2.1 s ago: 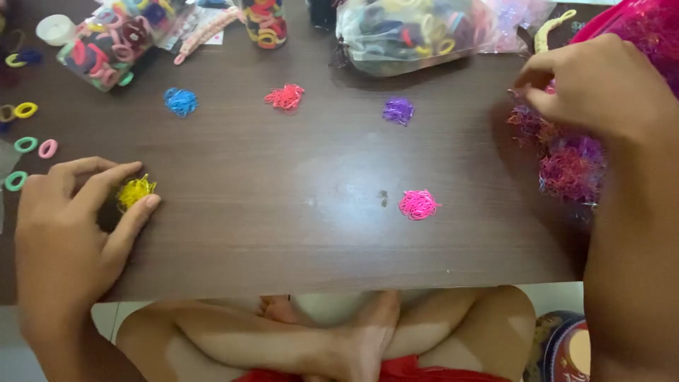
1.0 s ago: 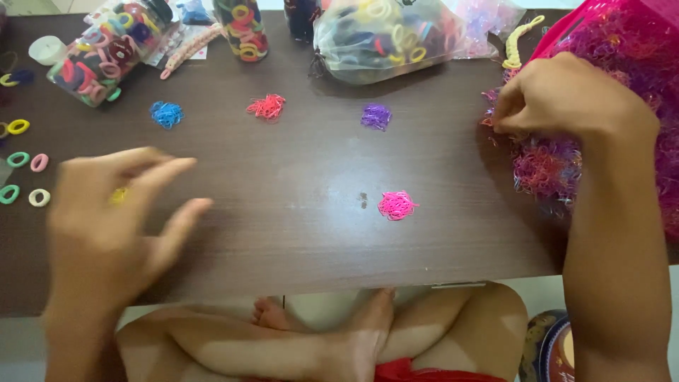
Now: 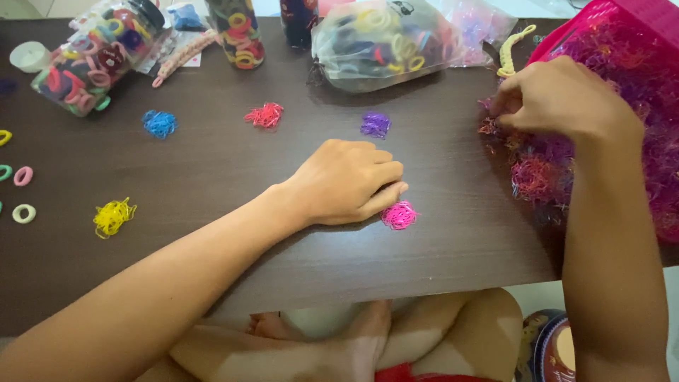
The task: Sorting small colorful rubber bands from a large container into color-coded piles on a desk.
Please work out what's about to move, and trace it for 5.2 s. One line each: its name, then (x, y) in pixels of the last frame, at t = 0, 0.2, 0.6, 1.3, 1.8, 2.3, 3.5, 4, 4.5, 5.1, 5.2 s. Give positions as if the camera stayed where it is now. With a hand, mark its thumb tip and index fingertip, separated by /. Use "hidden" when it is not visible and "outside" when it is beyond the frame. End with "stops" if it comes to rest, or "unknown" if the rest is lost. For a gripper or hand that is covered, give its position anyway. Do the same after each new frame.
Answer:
small pink rubber band: hidden hidden (478, 107) (474, 108) (457, 147) (433, 202) hidden hidden hidden hidden hidden
left hand: (399, 185)/(380, 184) (398, 189)/(382, 185) (399, 190)/(381, 186) (399, 192)/(382, 186) (395, 178)/(376, 179) (399, 190)/(397, 173) (435, 210)/(433, 206) (420, 202)/(411, 195) (420, 193)/(414, 182) (396, 147)/(397, 119) (395, 145)/(397, 117)
right hand: (519, 122)/(501, 112) (519, 121)/(509, 118) (494, 111)/(491, 95) (506, 108)/(494, 94) (474, 113)/(478, 107) (442, 151)/(434, 147) (478, 101)/(472, 87) (513, 118)/(501, 103) (511, 118)/(505, 112) (438, 131)/(432, 118) (426, 135)/(422, 123)

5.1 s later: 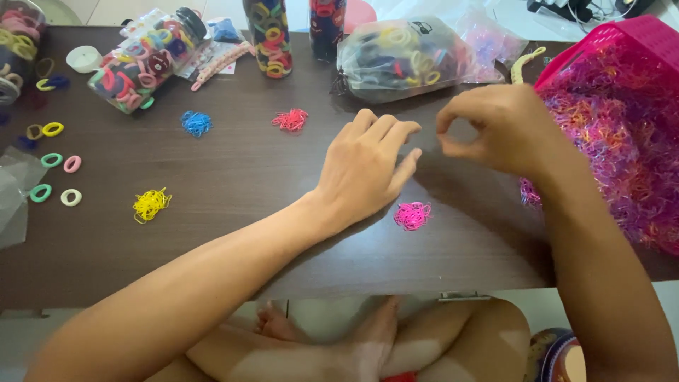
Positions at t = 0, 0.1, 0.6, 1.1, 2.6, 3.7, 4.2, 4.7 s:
small blue rubber band: (437, 140) (427, 145) (410, 141) hidden hidden hidden hidden hidden
left hand: (413, 151)/(416, 127) (413, 150)/(416, 124) (403, 142)/(403, 135) (183, 115)/(162, 96) (169, 125)/(154, 99) (220, 49)/(198, 51) (393, 138)/(389, 137) (337, 113)/(329, 104)
right hand: (452, 140)/(447, 128) (441, 143)/(438, 131) (421, 145)/(421, 126) (428, 137)/(423, 112) (435, 139)/(431, 116) (429, 133)/(421, 108) (408, 139)/(417, 136) (573, 100)/(561, 82)

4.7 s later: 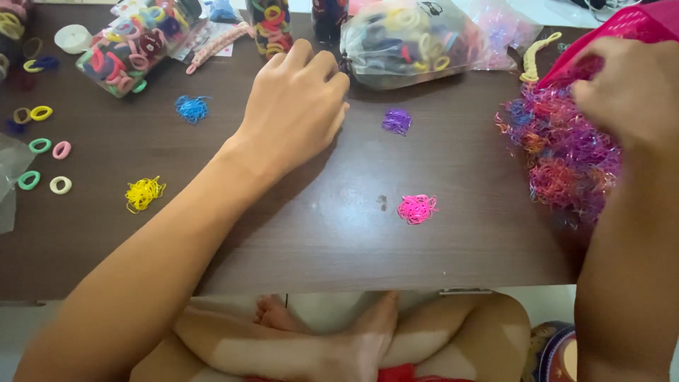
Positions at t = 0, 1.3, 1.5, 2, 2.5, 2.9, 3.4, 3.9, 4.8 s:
left hand: (340, 96)/(331, 86) (348, 110)/(339, 98) (342, 96)/(334, 83) (330, 53)/(323, 41) (401, 134)/(390, 124) (326, 75)/(316, 74) (283, 83)/(265, 78) (307, 101)/(292, 83) (302, 102)/(293, 86)
right hand: (592, 85)/(579, 65) (530, 148)/(521, 146) (523, 138)/(508, 125) (468, 119)/(468, 104) (410, 132)/(413, 121) (435, 111)/(435, 80) (493, 77)/(490, 54) (527, 136)/(513, 130) (446, 109)/(441, 94)

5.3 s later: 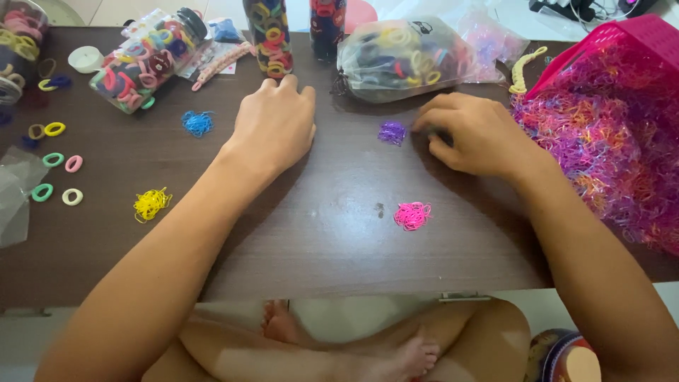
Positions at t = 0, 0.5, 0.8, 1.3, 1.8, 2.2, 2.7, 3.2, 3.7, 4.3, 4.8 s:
left hand: (298, 117)/(296, 109) (306, 119)/(299, 104) (360, 112)/(360, 103) (423, 188)/(418, 184) (423, 180)/(415, 179) (424, 183)/(416, 174) (404, 167)/(402, 143) (400, 134)/(387, 139) (182, 132)/(182, 130) (168, 206)/(145, 162) (165, 203)/(161, 185)
right hand: (434, 144)/(430, 134) (465, 143)/(453, 131) (467, 148)/(467, 141) (550, 112)/(567, 102) (519, 132)/(518, 117) (530, 114)/(524, 103) (438, 147)/(430, 139) (427, 145)/(423, 135) (436, 132)/(438, 125) (444, 129)/(440, 120) (499, 96)/(497, 87)

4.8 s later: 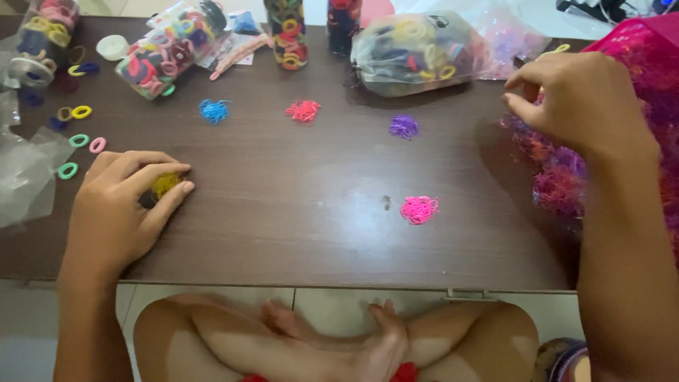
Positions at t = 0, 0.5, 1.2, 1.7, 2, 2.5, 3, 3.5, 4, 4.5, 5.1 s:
small blue rubber band: hidden hidden hidden hidden hidden hidden hidden hidden (457, 112) (422, 123) hidden
left hand: (184, 188)/(181, 170) (326, 183)/(333, 155) (403, 172)/(411, 162) (405, 173)/(410, 166) (407, 175)/(413, 165) (446, 219)/(444, 207) (448, 219)/(445, 204) (449, 220)/(449, 203) (433, 157)/(433, 132) (413, 125)/(408, 122) (202, 105)/(197, 86)
right hand: (519, 93)/(518, 84) (525, 127)/(518, 118) (534, 124)/(526, 110) (453, 190)/(438, 187) (472, 146)/(458, 135) (509, 120)/(506, 104) (540, 117)/(538, 102) (538, 116)/(545, 103) (469, 116)/(465, 108) (437, 132)/(428, 117) (452, 131)/(449, 122)

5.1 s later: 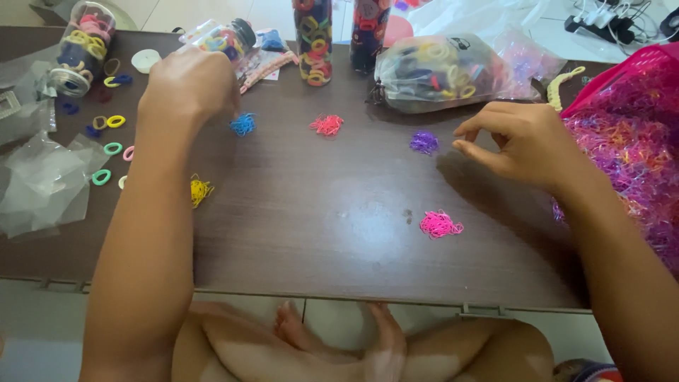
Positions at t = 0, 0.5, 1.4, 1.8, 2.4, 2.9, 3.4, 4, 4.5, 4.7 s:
small red rubber band: hidden hidden hidden (434, 140) (399, 125) (324, 110) hidden hidden hidden hidden
left hand: (223, 113)/(219, 95) (261, 113)/(238, 104) (295, 64)/(283, 53) (417, 153)/(418, 125) (389, 109)/(385, 120) (307, 97)/(308, 96) (323, 97)/(312, 92) (337, 119)/(330, 104) (344, 121)/(328, 106) (344, 122)/(328, 107)
right hand: (464, 144)/(462, 135) (473, 139)/(472, 130) (515, 144)/(516, 141) (445, 143)/(443, 135) (434, 144)/(432, 129) (461, 133)/(462, 113) (503, 110)/(496, 92) (544, 130)/(534, 123) (536, 137)/(534, 125) (534, 132)/(530, 125)

